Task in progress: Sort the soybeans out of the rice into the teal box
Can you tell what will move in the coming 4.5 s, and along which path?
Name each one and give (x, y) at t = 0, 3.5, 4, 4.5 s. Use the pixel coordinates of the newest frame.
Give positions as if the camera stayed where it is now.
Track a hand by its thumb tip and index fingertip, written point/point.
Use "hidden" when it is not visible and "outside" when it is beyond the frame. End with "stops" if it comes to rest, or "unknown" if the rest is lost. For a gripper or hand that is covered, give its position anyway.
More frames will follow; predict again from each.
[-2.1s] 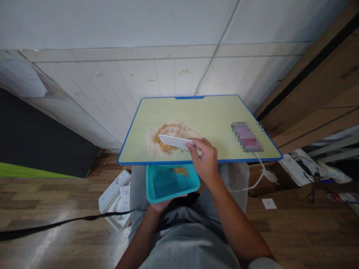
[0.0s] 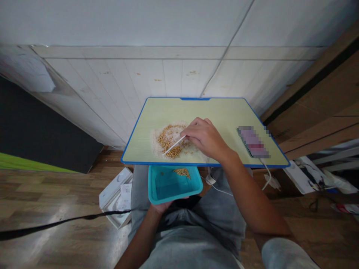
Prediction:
white flat rectangular scraper: (175, 145) (216, 145) (216, 146) (209, 149)
left hand: (156, 173)/(170, 171) (183, 183)/(185, 181) unknown
right hand: (183, 135)/(176, 139) (225, 150)/(221, 152) (224, 151)/(221, 154) (218, 153)/(215, 156)

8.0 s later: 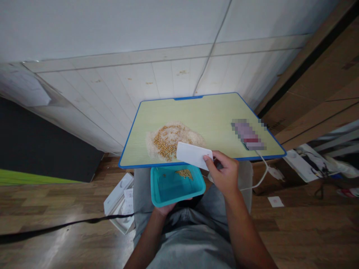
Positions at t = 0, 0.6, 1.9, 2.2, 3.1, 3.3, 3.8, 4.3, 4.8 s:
white flat rectangular scraper: (194, 155) (207, 152) (206, 159) (210, 155) (202, 150) (200, 152) (200, 155) stops
right hand: (204, 155)/(202, 159) (215, 154)/(213, 157) (215, 163)/(213, 169) (218, 158)/(217, 164) (210, 151)/(210, 157) (209, 152)/(209, 159) (209, 155)/(209, 160) stops

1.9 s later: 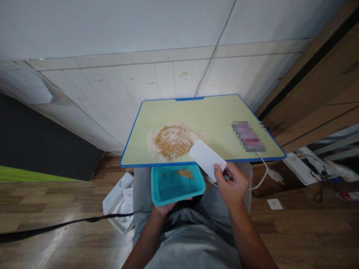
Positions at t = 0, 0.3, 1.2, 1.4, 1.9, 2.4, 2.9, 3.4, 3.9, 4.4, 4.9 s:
white flat rectangular scraper: (207, 159) (211, 155) (203, 150) (201, 152) (200, 155) (200, 155) (200, 157) (206, 156) (202, 157) (199, 156) (191, 158)
right hand: (216, 163)/(214, 169) (219, 159)/(218, 165) (211, 152)/(211, 158) (210, 153)/(210, 159) (210, 155)/(210, 161) (210, 156)/(209, 161) (210, 156)/(210, 163) (216, 158)/(214, 162) (212, 157)/(210, 162) (208, 157)/(207, 162) (200, 157)/(202, 166)

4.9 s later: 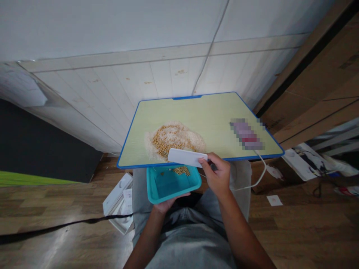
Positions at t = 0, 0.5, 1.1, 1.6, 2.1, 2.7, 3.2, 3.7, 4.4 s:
white flat rectangular scraper: (188, 158) (192, 157) (203, 153) (197, 147) (194, 149) (192, 148) (190, 148) (194, 150) (193, 155)
right hand: (197, 157)/(199, 166) (200, 157)/(200, 164) (210, 154)/(208, 159) (206, 151)/(204, 155) (204, 150)/(201, 154) (201, 151)/(197, 155) (199, 148)/(196, 152) (204, 151)/(202, 154) (203, 154)/(202, 159)

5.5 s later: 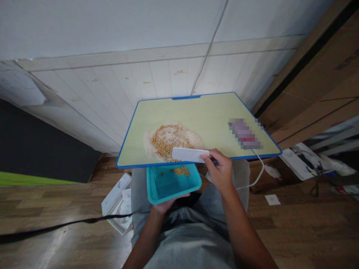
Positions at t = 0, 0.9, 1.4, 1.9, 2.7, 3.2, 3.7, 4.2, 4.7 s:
white flat rectangular scraper: (191, 155) (185, 156) (184, 157) (182, 158) (184, 156) (199, 149) (210, 154) (211, 158) (214, 152)
teal plastic box: (173, 182) (172, 182) (172, 182) (172, 182) (172, 182) (173, 182) (175, 183) (183, 183) (184, 182)
left hand: (155, 175)/(172, 170) (158, 175)/(171, 170) (159, 175)/(171, 170) (159, 175)/(172, 169) (160, 176)/(172, 170) (158, 176)/(172, 170) (157, 176)/(173, 172) (170, 173)/(182, 169) (169, 172)/(183, 173)
right hand: (201, 154)/(200, 160) (195, 154)/(195, 162) (194, 154)/(195, 163) (192, 156)/(193, 164) (193, 154)/(196, 164) (209, 150)/(206, 153) (219, 155)/(217, 161) (221, 157)/(221, 167) (224, 154)/(222, 159)

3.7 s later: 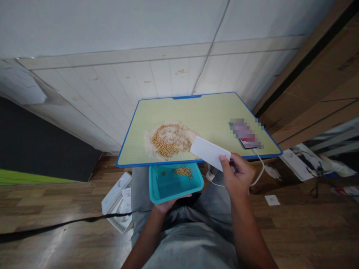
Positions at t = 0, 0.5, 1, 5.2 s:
white flat rectangular scraper: (210, 153) (211, 158) (215, 151) (198, 153)
teal plastic box: (176, 182) (183, 182) (184, 182) hidden
left hand: (157, 175)/(173, 172) (170, 172)/(183, 169) (169, 172)/(183, 172) unknown
right hand: (219, 155)/(218, 161) (221, 157)/(221, 166) (225, 154)/(222, 159) (209, 154)/(207, 160)

